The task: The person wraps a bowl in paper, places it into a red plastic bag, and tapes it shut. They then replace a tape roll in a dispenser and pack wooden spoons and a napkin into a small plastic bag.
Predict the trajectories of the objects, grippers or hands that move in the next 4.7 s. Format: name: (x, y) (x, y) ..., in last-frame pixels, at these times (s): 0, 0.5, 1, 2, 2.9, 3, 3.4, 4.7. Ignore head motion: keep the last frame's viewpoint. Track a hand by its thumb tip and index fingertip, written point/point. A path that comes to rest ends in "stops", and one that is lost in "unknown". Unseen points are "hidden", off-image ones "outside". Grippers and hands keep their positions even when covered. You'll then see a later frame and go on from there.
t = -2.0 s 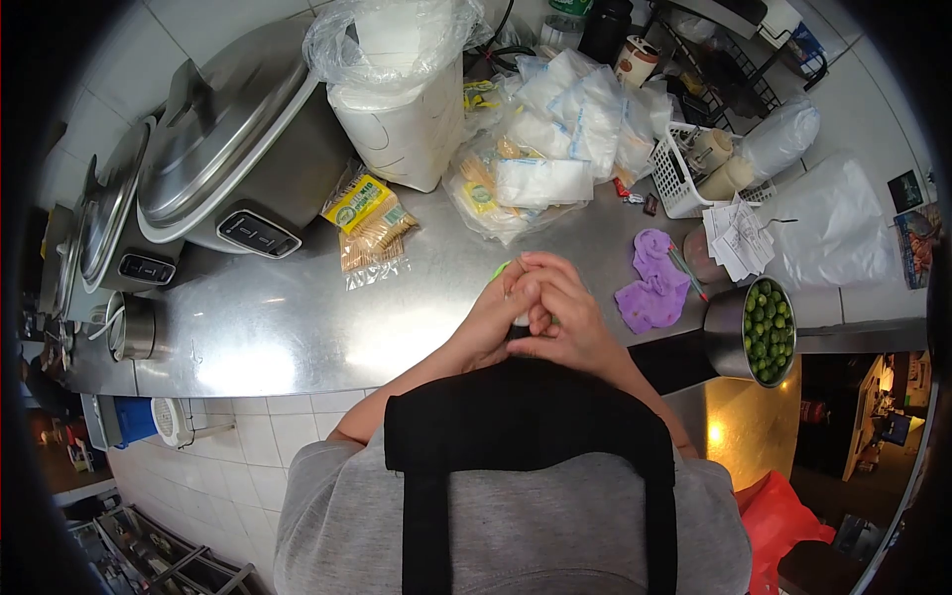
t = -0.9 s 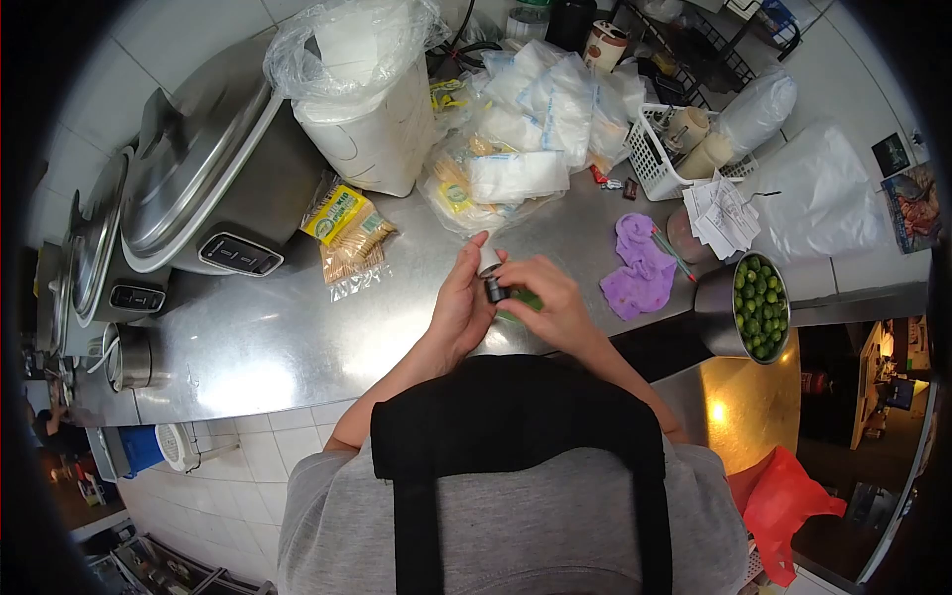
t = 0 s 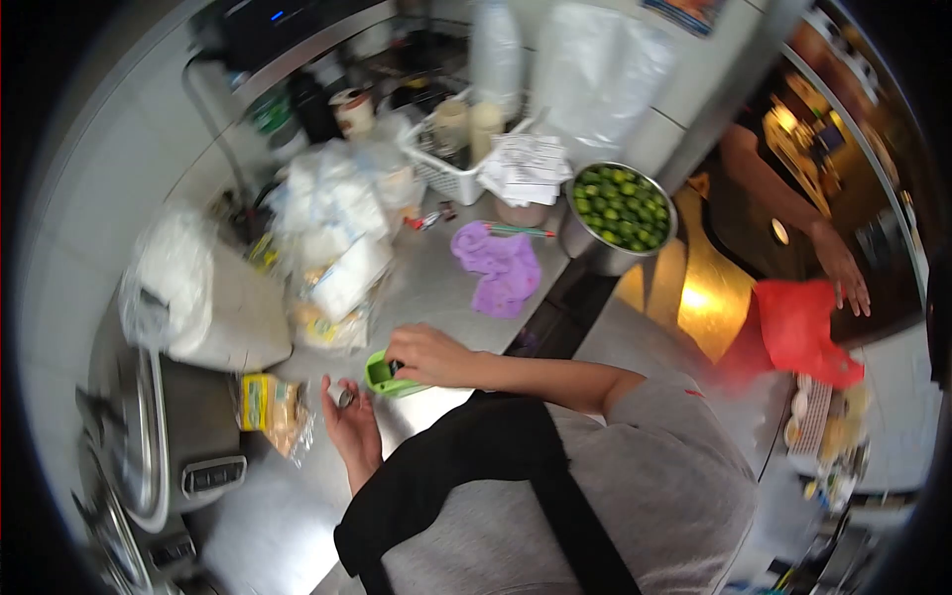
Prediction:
green tape dispenser: (387, 375) (387, 375) (415, 368) outside outside stops
left hand: (322, 394)/(325, 373) (395, 395)/(373, 361) (409, 398)/(368, 363) (364, 26)/(377, 17) (341, 527)/(336, 511) unknown
right hand: (401, 375)/(396, 356) (400, 410)/(374, 383) (457, 384)/(440, 329) (371, 17)/outside (335, 1)/outside unknown

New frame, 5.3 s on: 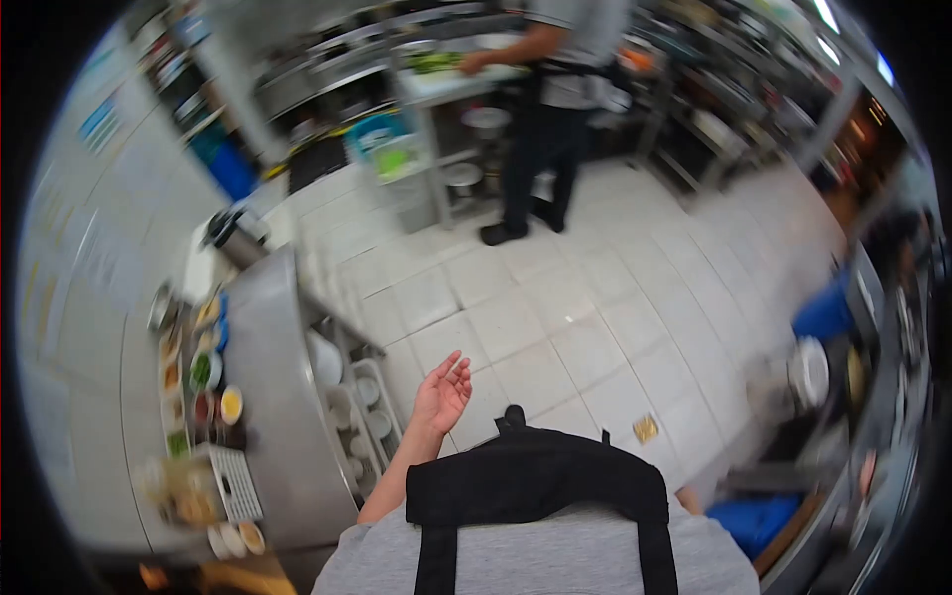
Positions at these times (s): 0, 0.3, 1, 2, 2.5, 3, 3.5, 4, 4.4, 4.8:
left hand: (446, 363)/(459, 351) (468, 358)/(488, 353) (541, 474)/(566, 480) outside outside outside outside outside outside outside
right hand: (674, 496)/(678, 492) (593, 533)/(598, 533) outside outside unknown

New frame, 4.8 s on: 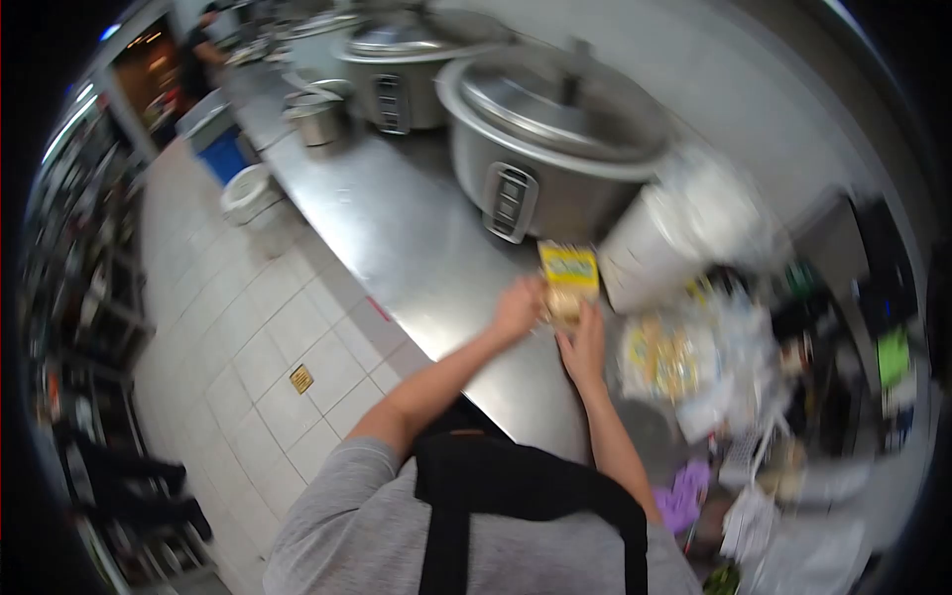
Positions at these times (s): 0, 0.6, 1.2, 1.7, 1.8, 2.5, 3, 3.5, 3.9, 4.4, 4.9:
yellow-label packet of wooden spoons: (568, 280) (533, 351) (552, 339) (519, 361) (518, 366) (656, 340) (547, 336) (540, 339) stops
clear packet of wooden forks: (552, 305) (540, 337) (527, 370) (518, 338) (514, 343) (424, 262) (536, 303) (550, 345) (550, 345) (550, 345) (502, 296)
left hand: (540, 303)/(540, 283) (528, 404)/(515, 362) (504, 361)/(505, 340) (513, 366)/(527, 371) (521, 371)/(529, 375) (440, 306)/(432, 286) (513, 327)/(516, 294) unknown
right hand: (563, 331)/(584, 304) (538, 396)/(551, 363) (574, 385)/(576, 361) (539, 400)/(554, 373) (536, 400)/(550, 375) (621, 375)/(650, 356) (556, 384)/(561, 350) (553, 384)/(560, 352) (556, 385)/(561, 358) (554, 382)/(561, 360) (548, 385)/(558, 352)

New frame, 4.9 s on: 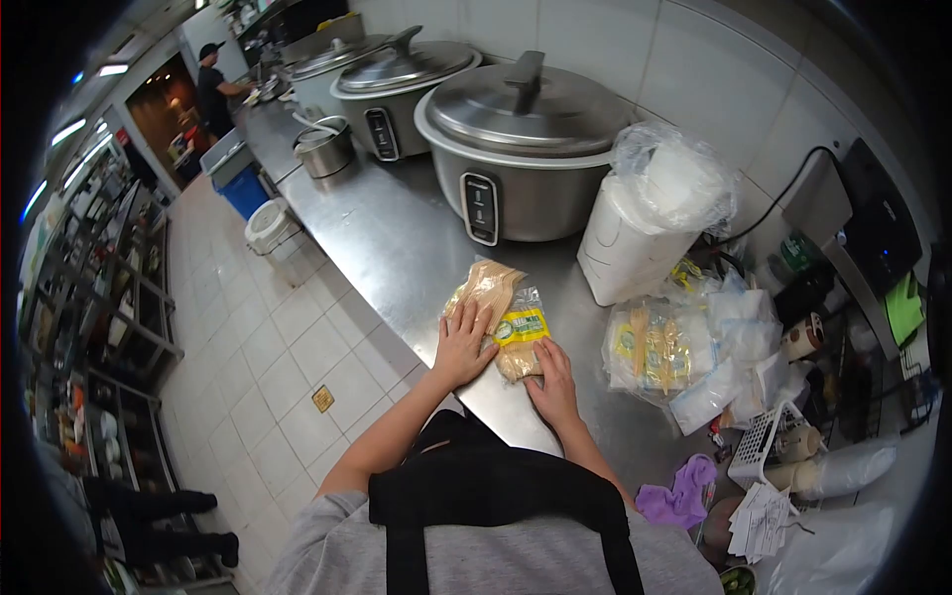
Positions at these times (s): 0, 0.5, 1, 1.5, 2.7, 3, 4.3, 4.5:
yellow-label packet of wooden spoons: (521, 338) (521, 338) (518, 331) (528, 335) (528, 335) (545, 326) (558, 299) (558, 299)
clear packet of wooden forks: (482, 296) (486, 297) (486, 299) (491, 297) (491, 305) (518, 304) (538, 273) (538, 273)
right hand: (530, 379)/(537, 346) (531, 378)/(537, 344) (525, 372)/(540, 326) (693, 371)/(706, 357) (559, 374)/(567, 371) (537, 362)/(540, 341) (623, 388)/(623, 376) (624, 384)/(626, 378)

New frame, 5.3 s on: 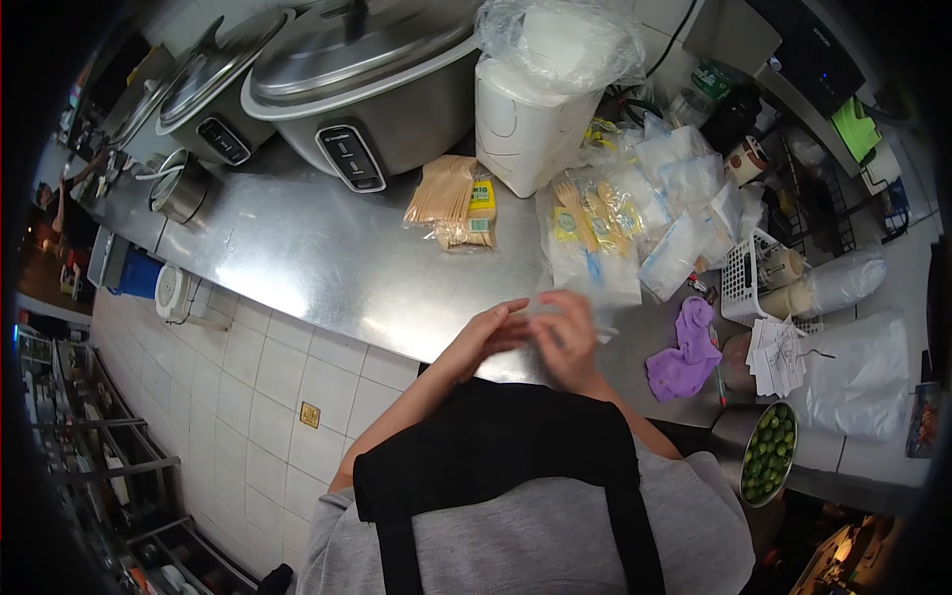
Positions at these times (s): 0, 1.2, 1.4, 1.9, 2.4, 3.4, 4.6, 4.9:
small clear plastic bag: (553, 315) (468, 303) (468, 308) (463, 305) (444, 294) (444, 314) (417, 306) (437, 309)
left hand: (506, 311)/(520, 303) (462, 304)/(433, 263) (468, 313)/(444, 272) (457, 314)/(432, 271) (430, 316)/(396, 276) (384, 311)/(393, 291) (367, 319)/(378, 290) (389, 342)/(407, 295)
right hand: (537, 326)/(540, 323) (482, 309)/(492, 305) (468, 323)/(475, 321) (485, 307)/(493, 304) (496, 265)/(500, 261) (472, 284)/(485, 280) (474, 307)/(442, 297) (486, 300)/(459, 292)

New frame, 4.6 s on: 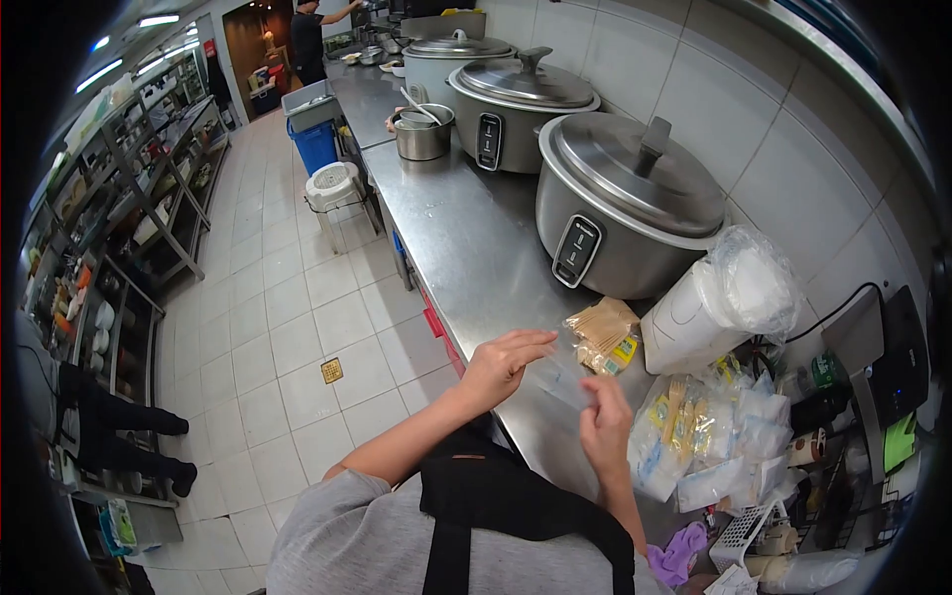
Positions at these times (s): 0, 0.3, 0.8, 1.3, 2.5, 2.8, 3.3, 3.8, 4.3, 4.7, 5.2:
small clear plastic bag: (564, 378) (570, 390) (610, 354) (553, 368) (561, 360) (557, 350) (560, 339) (554, 330) (511, 335) (532, 312) (542, 352)
left hand: (522, 356)/(551, 347) (516, 383)/(557, 367) (550, 383)/(590, 353) (542, 413)/(593, 388) (538, 443)/(569, 442) (536, 431)/(565, 419) (523, 411)/(540, 399) (536, 381)/(536, 367) (499, 382)/(513, 376) (500, 372)/(523, 362) (513, 394)/(532, 383)
right hand: (596, 408)/(586, 386) (605, 410)/(598, 391) (566, 396)/(570, 372) (555, 379)/(558, 358) (552, 334)/(579, 311) (550, 329)/(579, 301) (550, 337)/(563, 310) (531, 339)/(543, 313) (492, 360)/(500, 334) (525, 313)/(554, 282) (552, 449)/(549, 427)

